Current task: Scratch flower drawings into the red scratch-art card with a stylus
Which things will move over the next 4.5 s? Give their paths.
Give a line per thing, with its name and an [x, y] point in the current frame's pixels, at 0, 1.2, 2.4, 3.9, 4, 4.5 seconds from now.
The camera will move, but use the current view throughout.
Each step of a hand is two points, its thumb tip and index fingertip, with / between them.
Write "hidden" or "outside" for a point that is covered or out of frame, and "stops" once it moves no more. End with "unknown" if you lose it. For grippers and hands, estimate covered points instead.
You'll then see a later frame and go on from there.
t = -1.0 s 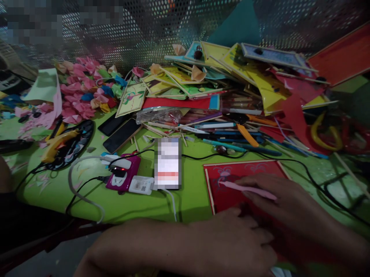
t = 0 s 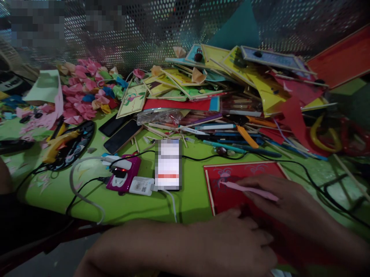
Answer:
pink stylus pen: [249, 190] [251, 189] [252, 190] [255, 193] [255, 193] [256, 197]
right hand: [246, 191]/[233, 184] [249, 188]/[236, 184] [249, 189]/[237, 184] [251, 195]/[240, 191] [251, 194]/[240, 191] [251, 197]/[241, 194]

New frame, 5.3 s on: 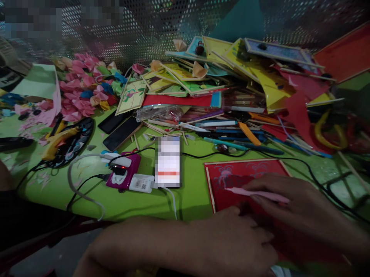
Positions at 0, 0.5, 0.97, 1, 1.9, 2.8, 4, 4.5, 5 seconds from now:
pink stylus pen: [257, 194] [254, 193] [251, 189] [251, 189] [252, 188] [252, 188] [254, 189] stops
right hand: [254, 195]/[243, 193] [248, 195]/[236, 190] [247, 192]/[234, 185] [247, 192]/[234, 186] [247, 188]/[235, 184] [247, 190]/[235, 184] [248, 189]/[237, 186] [248, 189]/[239, 186] [251, 190]/[239, 187]

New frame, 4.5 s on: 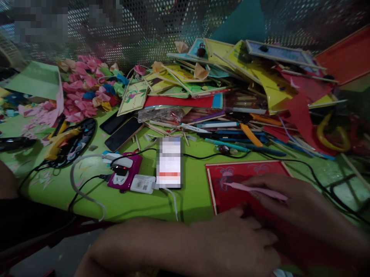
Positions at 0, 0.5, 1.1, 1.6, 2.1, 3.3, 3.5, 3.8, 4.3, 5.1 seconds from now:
right hand: [250, 191]/[240, 187] [253, 192]/[240, 189] [250, 193]/[238, 187] [253, 191]/[241, 187] [250, 192]/[237, 189] [253, 198]/[242, 193] [254, 197]/[243, 193] [254, 195]/[244, 192] [253, 191]/[243, 189] [253, 191]/[243, 189]

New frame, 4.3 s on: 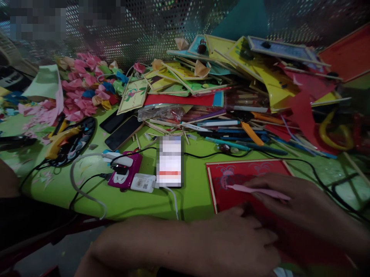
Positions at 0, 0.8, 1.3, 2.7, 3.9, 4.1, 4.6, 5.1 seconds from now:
pink stylus pen: [258, 191] [258, 190] [256, 191] [258, 189] [259, 194] [259, 193] [259, 193] [257, 183]
right hand: [254, 190]/[243, 188] [253, 190]/[243, 187] [250, 192]/[238, 187] [253, 191]/[242, 187] [255, 195]/[245, 193] [257, 193]/[245, 190] [255, 195]/[245, 192] [255, 182]/[243, 178]

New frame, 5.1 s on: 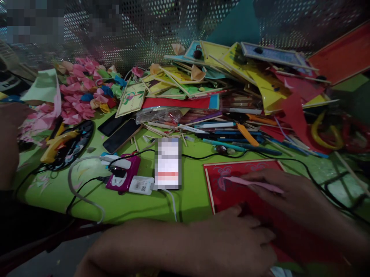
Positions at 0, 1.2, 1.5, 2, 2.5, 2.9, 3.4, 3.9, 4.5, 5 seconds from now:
pink stylus pen: [253, 183] [263, 179] [257, 180] [255, 179] [255, 180] [255, 181] stops
right hand: [252, 183]/[240, 179] [257, 181]/[252, 175] [253, 181]/[249, 177] [251, 180]/[246, 178] [250, 180]/[246, 178] [251, 181]/[246, 178] [253, 185]/[246, 180] [251, 186]/[244, 184] [252, 184]/[246, 181] [250, 186]/[243, 183]

